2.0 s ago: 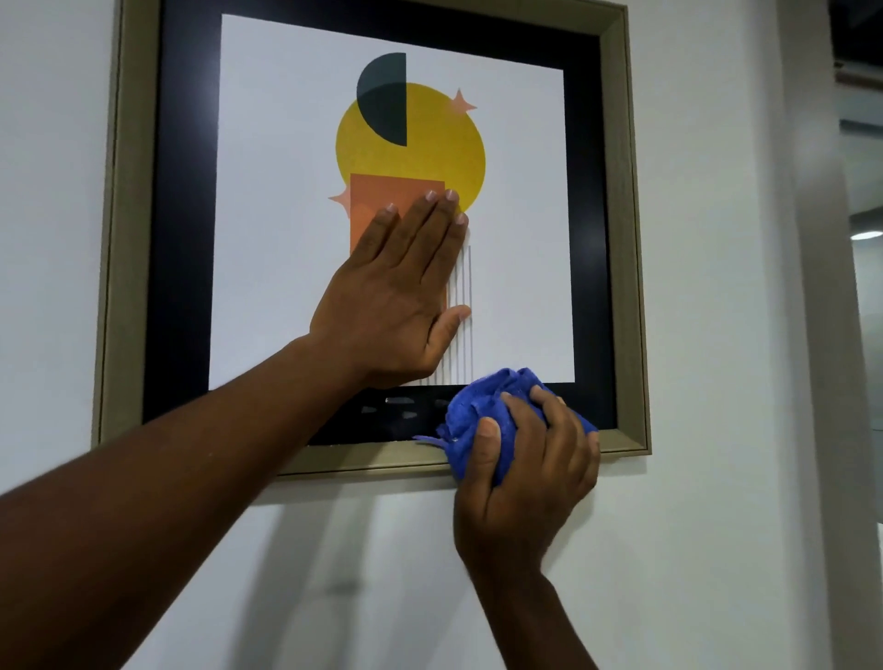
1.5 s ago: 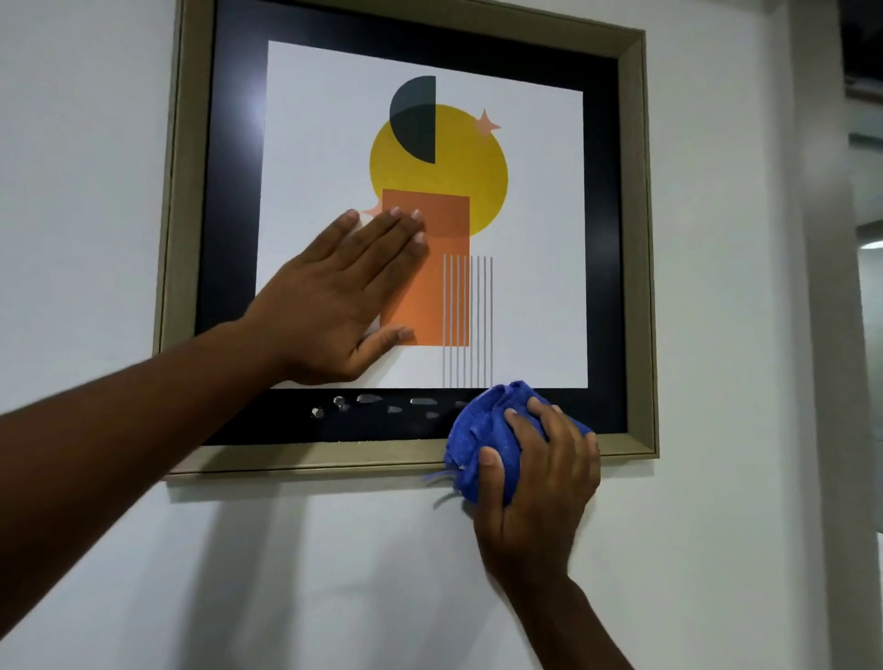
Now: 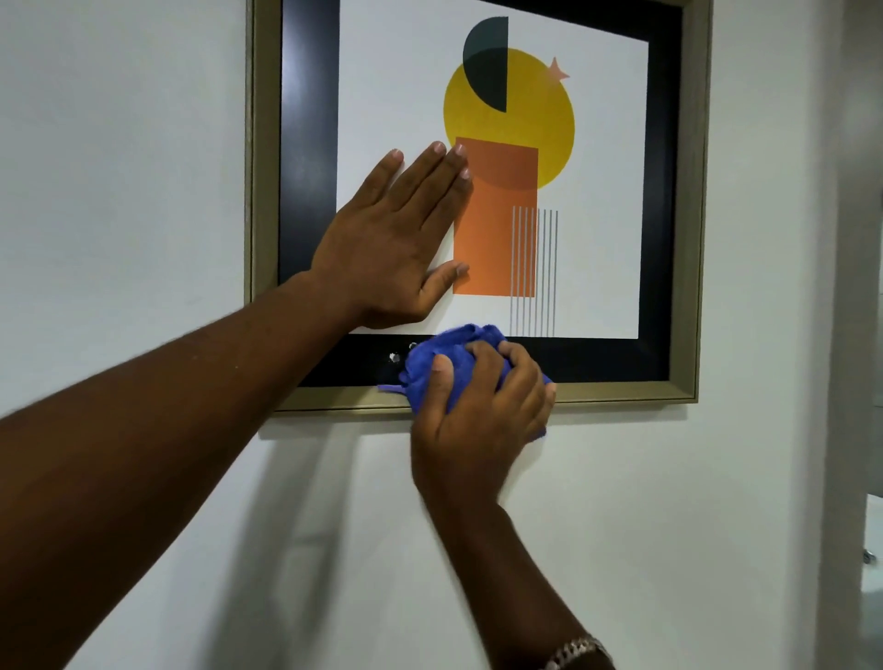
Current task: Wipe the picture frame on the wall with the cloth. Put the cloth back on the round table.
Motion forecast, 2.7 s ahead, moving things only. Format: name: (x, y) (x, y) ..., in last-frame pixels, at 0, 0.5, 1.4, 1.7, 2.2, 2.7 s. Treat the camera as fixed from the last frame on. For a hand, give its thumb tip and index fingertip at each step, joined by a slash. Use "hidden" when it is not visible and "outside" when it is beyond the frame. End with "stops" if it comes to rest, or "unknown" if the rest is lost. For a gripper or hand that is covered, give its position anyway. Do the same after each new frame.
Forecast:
blue cloth: (466, 377) (449, 389) (508, 384) (529, 385) outside outside
left hand: (462, 262)/(461, 166) (449, 255)/(448, 173) (420, 277)/(422, 205) (513, 439)/(498, 387) outside/(636, 644) outside
right hand: (443, 366)/(466, 354) (424, 383)/(438, 369) (478, 366)/(485, 360) (511, 374)/(519, 363) outside/(680, 609) outside

